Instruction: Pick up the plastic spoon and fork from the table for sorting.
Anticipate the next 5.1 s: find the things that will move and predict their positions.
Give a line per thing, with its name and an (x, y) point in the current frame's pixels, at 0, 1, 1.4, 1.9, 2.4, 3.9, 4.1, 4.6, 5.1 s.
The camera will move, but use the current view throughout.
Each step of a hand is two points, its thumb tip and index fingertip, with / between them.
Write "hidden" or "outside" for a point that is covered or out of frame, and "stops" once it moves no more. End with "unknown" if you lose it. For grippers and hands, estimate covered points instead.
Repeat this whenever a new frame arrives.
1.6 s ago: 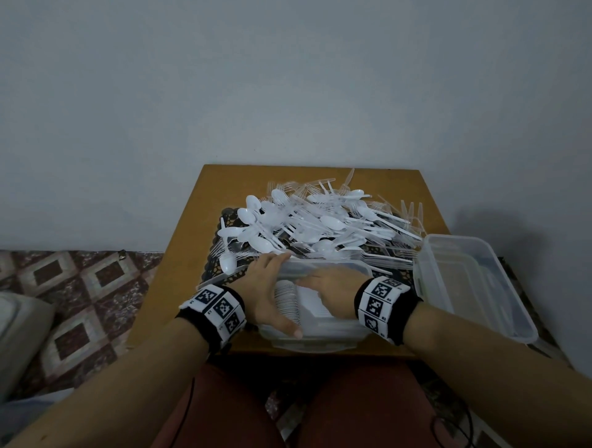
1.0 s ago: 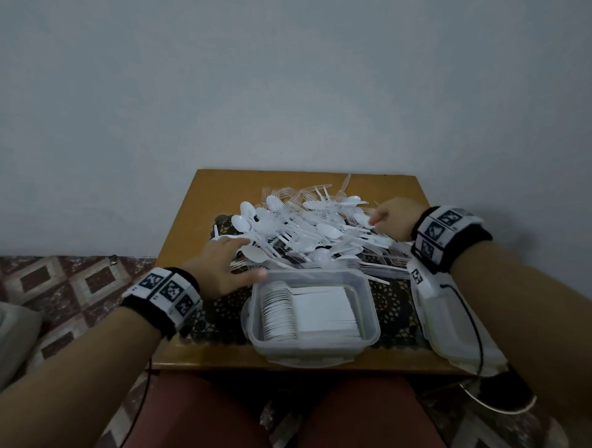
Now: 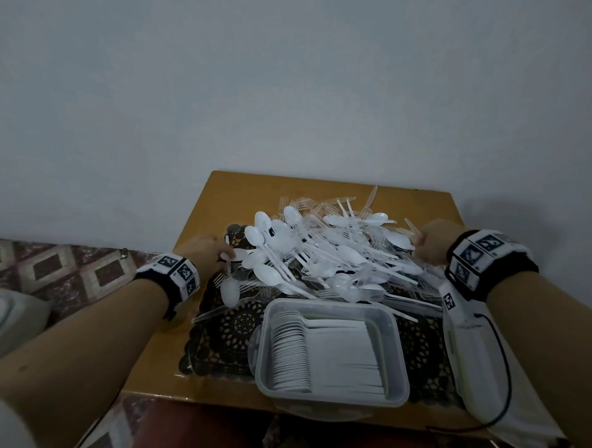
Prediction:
bunch of white plastic spoons: (237, 254) (253, 184) (250, 167) (259, 202) (256, 198) (233, 204) (227, 181) (230, 142) (282, 167)
bunch of white plastic spoons: (400, 240) (379, 199) (402, 193) (435, 129) (402, 154) (366, 219) (361, 233) (385, 193) (434, 221)
left hand: (226, 261)/(232, 256) (250, 158)/(245, 164) (261, 148)/(253, 153) (269, 216)/(253, 219) (255, 196)/(246, 204) (230, 215)/(222, 223) (223, 186)/(218, 195) (238, 136)/(234, 158) (302, 156)/(307, 178)
right hand: (422, 250)/(431, 256) (377, 216)/(395, 217) (409, 200)/(421, 201) (419, 129)/(422, 136) (390, 160)/(390, 170) (357, 249)/(370, 241) (358, 260)/(372, 247) (371, 201)/(379, 214) (438, 198)/(386, 236)

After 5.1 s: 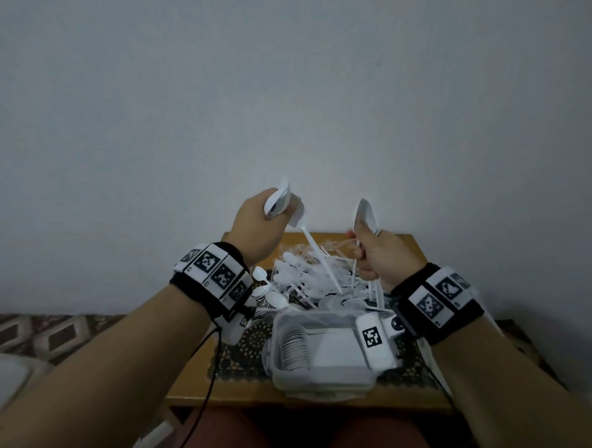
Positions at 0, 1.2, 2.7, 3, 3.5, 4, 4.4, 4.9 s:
bunch of white plastic spoons: (282, 203) (252, 263) (308, 270) (301, 271) (303, 263) (332, 292) (331, 295) (317, 289)
bunch of white plastic spoons: (364, 226) (335, 315) (350, 315) (354, 320) (400, 296) (386, 305) (377, 306) (383, 308)
left hand: (292, 197)/(295, 209) (269, 238)/(289, 287) (315, 285)/(328, 295) (303, 280)/(316, 293) (297, 278)/(320, 279) (334, 293)/(349, 301) (335, 300)/(344, 310) (319, 288)/(326, 299)
right hand: (356, 209)/(343, 240) (286, 331)/(291, 338) (319, 326)/(342, 343) (324, 336)/(338, 305) (363, 287)/(360, 304) (350, 296)/(341, 309) (343, 300)/(335, 320) (346, 308)/(352, 315)

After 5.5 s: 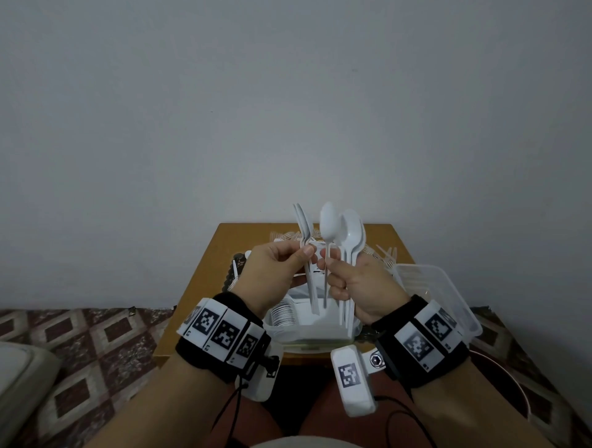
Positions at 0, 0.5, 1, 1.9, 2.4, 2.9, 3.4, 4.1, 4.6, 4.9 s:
bunch of white plastic spoons: (346, 248) (347, 249) (345, 250) (335, 241) (338, 235) (327, 237) (346, 234) (327, 260) (343, 243) (323, 229)
left hand: (308, 247)/(315, 258) (314, 249)/(325, 251) (314, 249)/(322, 250) (302, 234)/(312, 243) (319, 247)/(327, 258) (309, 242)/(317, 253) (309, 241)/(316, 256) (306, 242)/(318, 252) (303, 241)/(310, 250) (308, 246)/(316, 257)
right hand: (325, 259)/(321, 256) (320, 248)/(315, 256) (320, 244)/(313, 259) (331, 246)/(330, 247) (333, 238)/(331, 247) (320, 242)/(317, 254) (333, 232)/(330, 242) (313, 254)/(307, 234) (323, 241)/(336, 233) (329, 245)/(327, 223)

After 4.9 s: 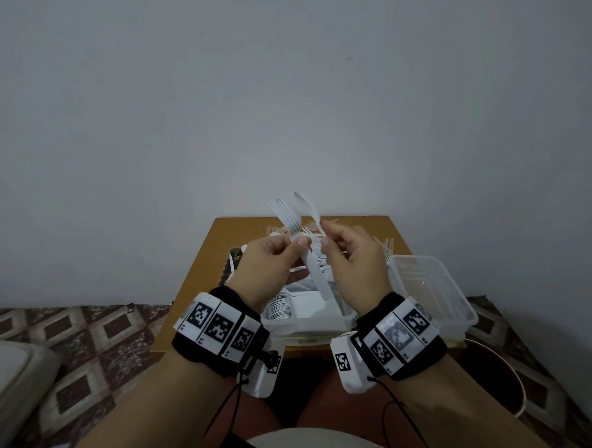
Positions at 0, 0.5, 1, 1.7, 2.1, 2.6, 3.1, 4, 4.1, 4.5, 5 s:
bunch of white plastic spoons: (302, 242) (290, 235) (317, 274) (313, 313) (316, 313) (318, 315) (318, 315) (318, 315) hidden hidden hidden
bunch of white plastic spoons: hidden hidden (251, 250) (251, 250) (251, 250) (251, 250) (253, 247) (252, 251) (252, 244) (255, 226) (264, 206)
bunch of white plastic spoons: hidden hidden hidden hidden hidden hidden (339, 262) (311, 228) (313, 229) (314, 231) (330, 225)
left hand: (302, 239)/(310, 250) (297, 235)/(306, 245) (310, 273)/(308, 274) (305, 311)/(308, 309) (304, 306)/(306, 312) (293, 286)/(295, 292) (255, 244)/(255, 246) (246, 237)/(241, 242) (246, 228)/(242, 233) (251, 209)/(254, 213) (262, 195)/(269, 197)
right hand: (323, 238)/(320, 215) (302, 259)/(295, 233) (319, 269)/(318, 247) (322, 315)/(315, 301) (326, 297)/(321, 290) (362, 273)/(353, 274) (352, 262)/(350, 265) (308, 230)/(325, 235) (309, 232)/(325, 236) (320, 237)/(331, 240) (336, 234)/(345, 235)

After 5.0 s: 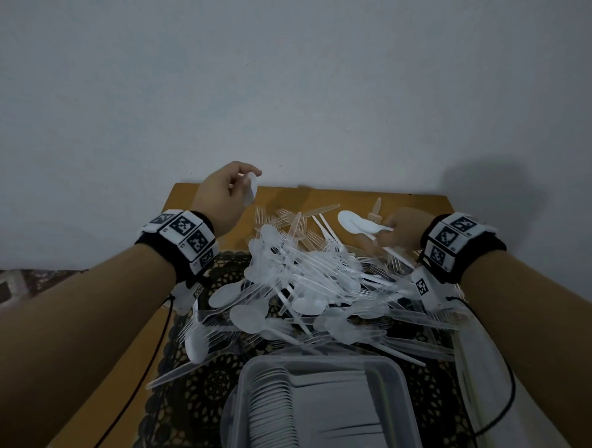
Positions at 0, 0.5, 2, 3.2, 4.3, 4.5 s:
bunch of white plastic spoons: (250, 189) (258, 215) (228, 223) (229, 182) (263, 133) (205, 106)
bunch of white plastic spoons: (363, 225) (343, 189) (343, 190) (326, 211) (419, 260) outside
left hand: (244, 172)/(258, 173) (269, 218)/(250, 226) (225, 223)/(226, 232) (210, 160)/(219, 162) (286, 111)/(311, 127) unknown
right hand: (372, 243)/(387, 247) (352, 204)/(349, 206) (340, 202)/(344, 205) (325, 225)/(353, 233) (354, 265)/(372, 298) (513, 321)/(471, 337)

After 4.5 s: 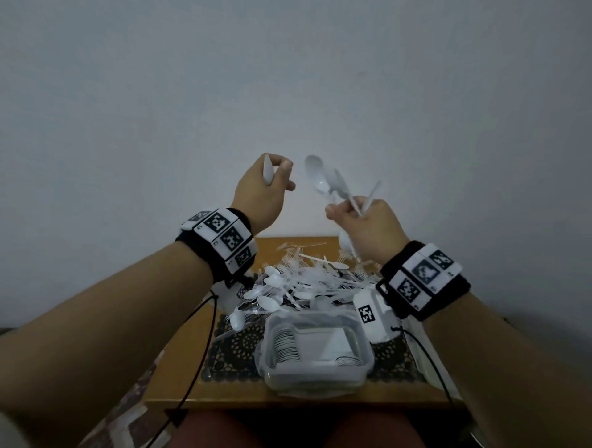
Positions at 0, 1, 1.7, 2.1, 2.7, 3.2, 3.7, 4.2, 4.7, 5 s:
bunch of white plastic spoons: (268, 172) (309, 247) (305, 272) (315, 282) (315, 281) (318, 287) (289, 264) (296, 269) (267, 256) (267, 250)
bunch of white plastic spoons: (344, 196) (354, 268) (340, 279) (349, 278) (361, 280) (355, 282) (384, 261) (405, 272) (347, 274) (336, 280)
left hand: (285, 155)/(289, 164) (306, 248)/(325, 255) (305, 286)/(327, 282) (323, 287)/(333, 306) (321, 286)/(323, 298) (320, 296)/(333, 301) (287, 270)/(303, 279) (314, 283)/(313, 280) (278, 267)/(285, 271) (268, 256)/(292, 261)
right hand: (328, 204)/(332, 221) (312, 279)/(324, 303) (304, 301)/(309, 309) (311, 300)/(311, 292) (321, 303)/(327, 312) (314, 308)/(331, 323) (347, 281)/(356, 287) (366, 277)/(368, 277) (326, 297)/(329, 282) (331, 293)/(338, 297)

